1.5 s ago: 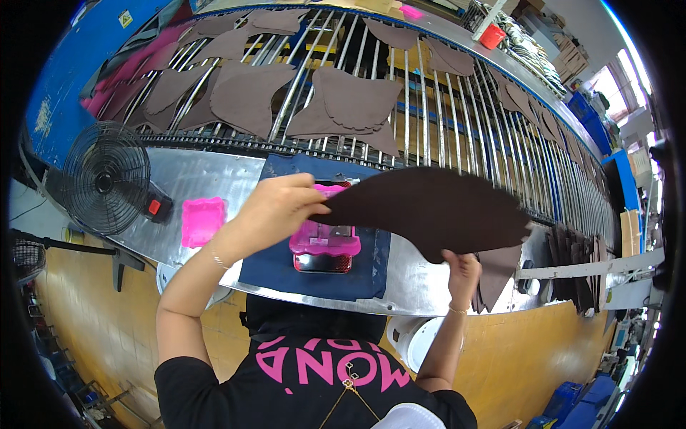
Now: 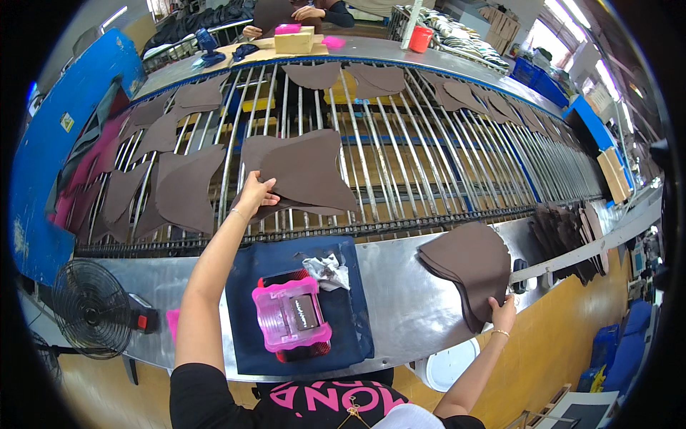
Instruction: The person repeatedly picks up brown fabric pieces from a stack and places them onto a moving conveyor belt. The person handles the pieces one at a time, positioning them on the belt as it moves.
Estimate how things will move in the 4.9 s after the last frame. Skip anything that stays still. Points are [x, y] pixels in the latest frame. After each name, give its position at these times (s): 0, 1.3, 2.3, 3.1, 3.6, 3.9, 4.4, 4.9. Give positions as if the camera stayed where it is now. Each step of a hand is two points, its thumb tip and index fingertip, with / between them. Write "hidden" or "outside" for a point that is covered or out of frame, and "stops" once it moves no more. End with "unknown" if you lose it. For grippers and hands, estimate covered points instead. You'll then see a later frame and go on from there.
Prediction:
brown scalloped fabric piece: [305, 172] [275, 170] stops
brown scalloped fabric piece: [474, 261] [472, 259] [472, 254] [255, 210] [270, 239] [375, 284] [438, 221] [200, 100]
left hand: [271, 179]/[262, 170] [280, 254]/[276, 218] [289, 272]/[291, 253] [164, 275]/[165, 266] [176, 309]/[177, 306] [259, 305]/[255, 298] [294, 288]/[290, 273] [199, 274]/[197, 260]
right hand: [492, 300]/[505, 295] [478, 297]/[491, 298] [475, 288]/[493, 282] [334, 292]/[336, 272] [335, 292]/[337, 283] [397, 297]/[400, 292] [500, 264]/[498, 252] [258, 112]/[260, 106]

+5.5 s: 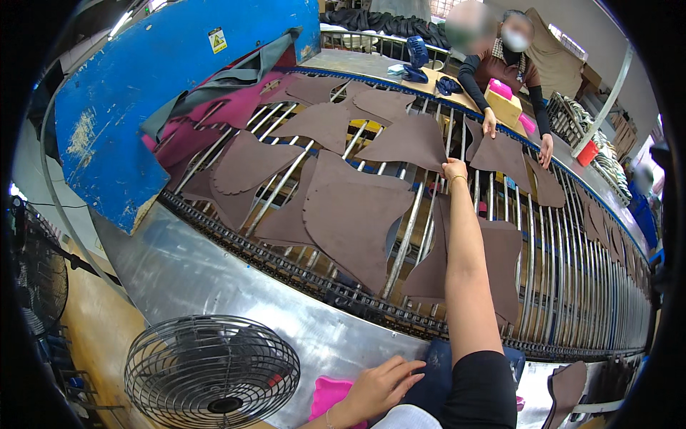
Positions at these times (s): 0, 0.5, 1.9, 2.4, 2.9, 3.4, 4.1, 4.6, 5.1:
brown scalloped fabric piece: [409, 142] [419, 164] stops
brown scalloped fabric piece: [568, 388] [568, 388] [616, 362] [534, 344] [539, 396] [605, 380] [559, 328] stops
left hand: [420, 378]/[422, 364] [414, 369]/[416, 358] [506, 414]/[513, 384] outside [466, 424]/[465, 420] [535, 415]/[539, 406] [419, 408]/[417, 393] [457, 398]/[459, 386] [443, 403]/[446, 390]
right hand: [442, 164]/[443, 157] [476, 191]/[478, 180] [598, 398]/[608, 385] [518, 408]/[528, 394] [528, 406]/[531, 403] [585, 402]/[584, 398] [561, 314]/[562, 312] [548, 410]/[558, 412] [571, 409]/[578, 406]

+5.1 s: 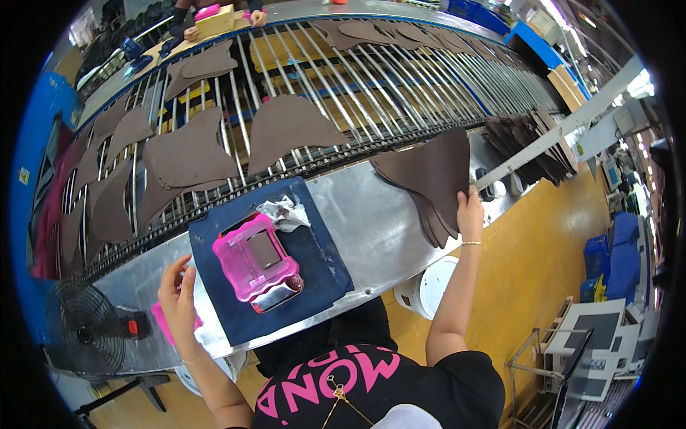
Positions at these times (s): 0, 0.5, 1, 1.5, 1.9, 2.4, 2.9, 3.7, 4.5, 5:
brown scalloped fabric piece: [434, 174] [234, 133] [189, 190] [317, 222] [108, 260] [248, 116] [248, 140] stops
brown scalloped fabric piece: hidden [383, 203] [383, 203] [383, 203] [383, 203] [383, 203] [383, 203] [431, 172] [164, 174] [190, 217]
left hand: [193, 269]/[190, 257] [164, 239]/[166, 228] [126, 296]/[128, 294] [252, 253]/[247, 249] [253, 147]/[248, 146] [145, 203]/[117, 177] [157, 254]/[128, 235] [194, 242]/[169, 216] [117, 265]/[119, 258] [161, 274]/[161, 271]
right hand: [460, 192]/[471, 185] [312, 199]/[316, 165] [267, 240]/[265, 230] [399, 217]/[401, 213] [448, 134]/[450, 136] [307, 118]/[308, 111] [333, 125]/[337, 129] [453, 193]/[462, 191] [264, 232]/[264, 207] [301, 231]/[298, 221]

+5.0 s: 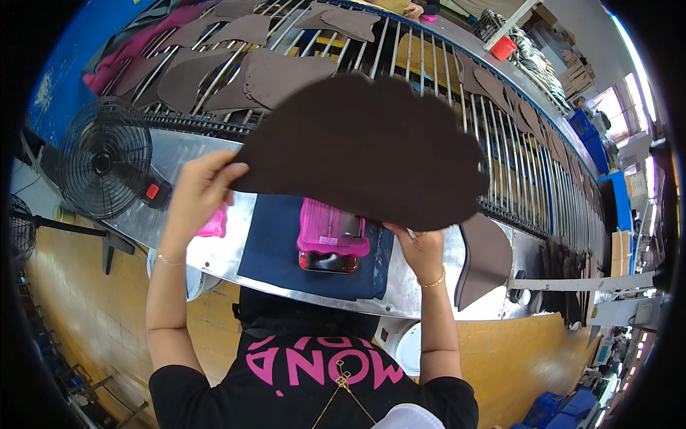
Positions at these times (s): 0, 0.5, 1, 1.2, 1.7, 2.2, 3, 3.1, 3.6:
brown scalloped fabric piece: [370, 150] [479, 253] [519, 141] [455, 102] [386, 90] [388, 102] [388, 102] hidden hidden
brown scalloped fabric piece: [487, 257] [487, 257] [487, 257] [487, 257] [487, 257] [495, 240] [539, 207] [519, 166] [326, 88]
left hand: [243, 168]/[244, 165] [378, 223]/[374, 218] [474, 75]/[480, 71] [459, 55]/[471, 42] [275, 124]/[280, 82] [277, 162]/[274, 127] [329, 172]/[328, 128] [332, 158]/[333, 133] [176, 141]/[176, 135]
right hand: [387, 225]/[392, 215] [482, 278]/[485, 272] [507, 213]/[516, 205] [462, 154]/[460, 154] [394, 118]/[396, 119] [473, 247]/[488, 253] [523, 242]/[529, 235] [496, 212]/[508, 197] [357, 201]/[361, 185]

